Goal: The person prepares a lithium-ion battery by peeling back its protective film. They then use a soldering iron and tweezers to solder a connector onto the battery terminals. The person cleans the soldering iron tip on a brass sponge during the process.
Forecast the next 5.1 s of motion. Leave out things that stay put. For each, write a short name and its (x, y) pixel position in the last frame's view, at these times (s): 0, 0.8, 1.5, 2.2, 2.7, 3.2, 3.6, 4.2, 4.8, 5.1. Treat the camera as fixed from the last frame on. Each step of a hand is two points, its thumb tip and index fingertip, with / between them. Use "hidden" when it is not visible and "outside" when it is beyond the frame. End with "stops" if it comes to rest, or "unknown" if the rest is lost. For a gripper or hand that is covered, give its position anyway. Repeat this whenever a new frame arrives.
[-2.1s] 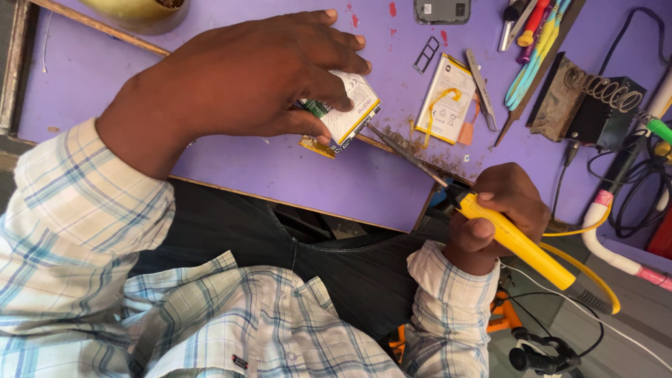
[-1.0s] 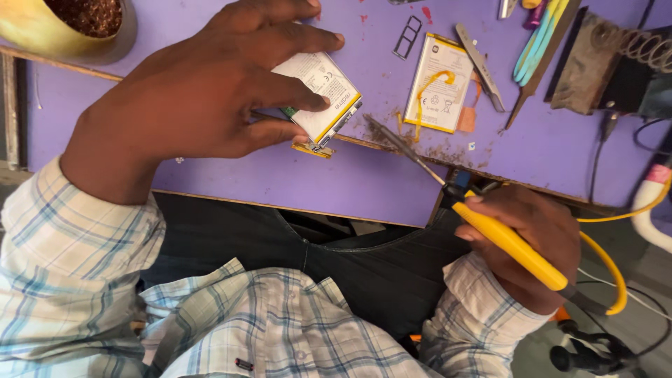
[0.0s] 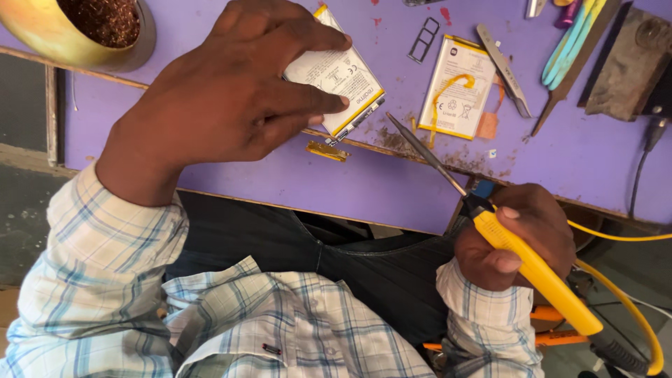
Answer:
yellow soldering iron: (499, 233) (485, 237) (479, 235) (478, 233) (475, 228) (492, 237) (492, 230) (488, 230) stops
left hand: (301, 132)/(330, 111) (327, 129)/(324, 105) (326, 131)/(328, 107) (326, 129)/(329, 106) (325, 128)/(329, 103) (323, 127)/(326, 104) (315, 124)/(317, 104) (320, 123)/(319, 104) stops
right hand: (508, 256)/(518, 208) (498, 271)/(510, 218) (486, 260)/(496, 211) (480, 255)/(488, 207) (476, 241)/(477, 198) (483, 236)/(479, 199) (483, 237)/(480, 193) (494, 248)/(488, 202) (491, 255)/(490, 210) (490, 249)/(491, 209)

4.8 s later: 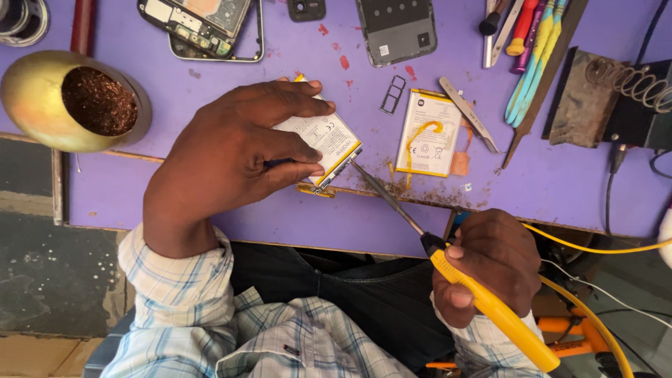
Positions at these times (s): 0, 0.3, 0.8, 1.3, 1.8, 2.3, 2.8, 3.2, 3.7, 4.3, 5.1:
right hand: (461, 295)/(463, 251) (460, 290)/(463, 250) (458, 291)/(463, 252) (458, 289)/(463, 249) (462, 291)/(466, 252) (464, 294)/(467, 252) (467, 294)/(470, 250) (471, 289)/(473, 243) (462, 292)/(471, 256) (450, 282)/(465, 253) (450, 289)/(466, 254)

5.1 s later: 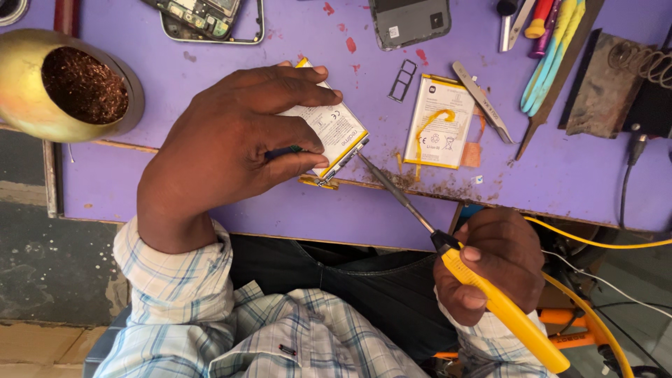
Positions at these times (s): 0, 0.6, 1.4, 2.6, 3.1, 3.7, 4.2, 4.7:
right hand: (458, 284)/(475, 248) (460, 291)/(469, 251) (463, 289)/(468, 249) (467, 310)/(466, 256) (467, 307)/(466, 256) (467, 300)/(468, 251) (460, 302)/(462, 257) (461, 296)/(464, 256)

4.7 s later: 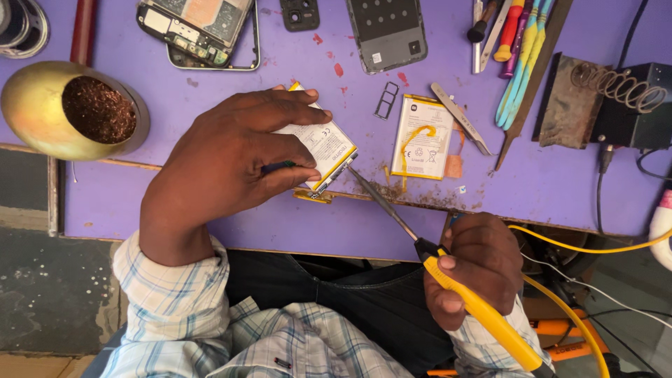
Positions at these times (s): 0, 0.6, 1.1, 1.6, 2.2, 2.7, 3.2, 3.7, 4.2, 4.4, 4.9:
yellow soldering iron: (448, 281) (448, 282) (442, 286) (437, 287) (440, 285) (440, 284) (441, 286) (442, 291) (475, 341) (476, 348) (485, 358)
curved metal tweezers: (460, 118) (460, 118) (460, 118) (460, 118) (460, 118) (460, 118) (460, 118) (460, 118) (460, 118) (467, 130) (478, 95)
left hand: (312, 182)/(304, 168) (312, 181)/(304, 169) (311, 181)/(303, 169) (313, 183)/(305, 169) (313, 183)/(305, 169) (312, 180)/(304, 166) (312, 180)/(306, 166) (310, 178)/(307, 160) (421, 148)/(421, 126) (457, 147)/(462, 130) (487, 140)/(494, 105)
right hand: (451, 298)/(452, 262) (452, 299)/(454, 261) (443, 308)/(444, 267) (436, 308)/(438, 271) (444, 314)/(443, 268) (444, 312)/(442, 268) (445, 314)/(444, 266) (443, 310)/(445, 270) (457, 342)/(457, 302) (455, 355)/(457, 312) (462, 366)/(465, 317)

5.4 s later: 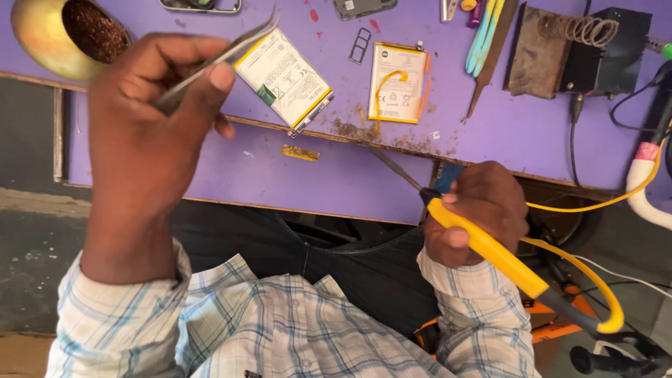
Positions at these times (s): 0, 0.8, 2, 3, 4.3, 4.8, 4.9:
yellow soldering iron: (466, 231) (470, 221) (502, 126) (472, 205) (530, 160) (501, 146) (486, 157)
curved metal tweezers: (215, 63) (182, 71) (191, 69) (294, 111) (309, 139) (299, 120) (295, 119)
left hand: (227, 76)/(218, 60) (161, 76)/(154, 78) (209, 74)/(208, 56) (312, 109)/(303, 96) (322, 125)/(317, 104) (314, 118)/(308, 109) (313, 116)/(305, 106)
right hand: (452, 235)/(453, 200) (460, 232)/(458, 196) (546, 112)/(501, 123) (477, 215)/(484, 187) (541, 180)/(548, 153) (489, 161)/(518, 137) (476, 167)/(501, 141)

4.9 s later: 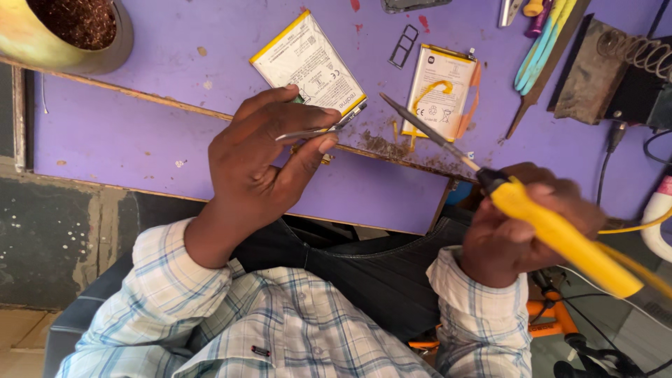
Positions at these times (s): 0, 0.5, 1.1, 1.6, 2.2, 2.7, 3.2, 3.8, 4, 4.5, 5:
yellow soldering iron: (525, 208) (489, 242) (486, 251) (497, 275) (488, 257) (483, 247) (479, 240) (483, 230) (487, 225) (455, 255) (456, 254)
curved metal tweezers: (309, 132) (316, 131) (309, 153) (301, 137) (298, 146) (316, 153) (314, 150) (312, 148) stops
left hand: (333, 137)/(326, 126) (333, 132)/(329, 120) (329, 143)/(325, 133) (327, 155)/(320, 142) (320, 143)/(314, 137) (332, 144)/(328, 131) (332, 141)/(328, 128) stops
right hand: (517, 224)/(541, 188) (480, 264)/(500, 224) (472, 264)/(487, 230) (487, 286)/(502, 246) (488, 271)/(487, 228) (478, 266)/(482, 221) (476, 256)/(481, 214) (484, 250)/(480, 207) (487, 250)/(485, 205) (445, 273)/(456, 234) (453, 273)/(462, 233)

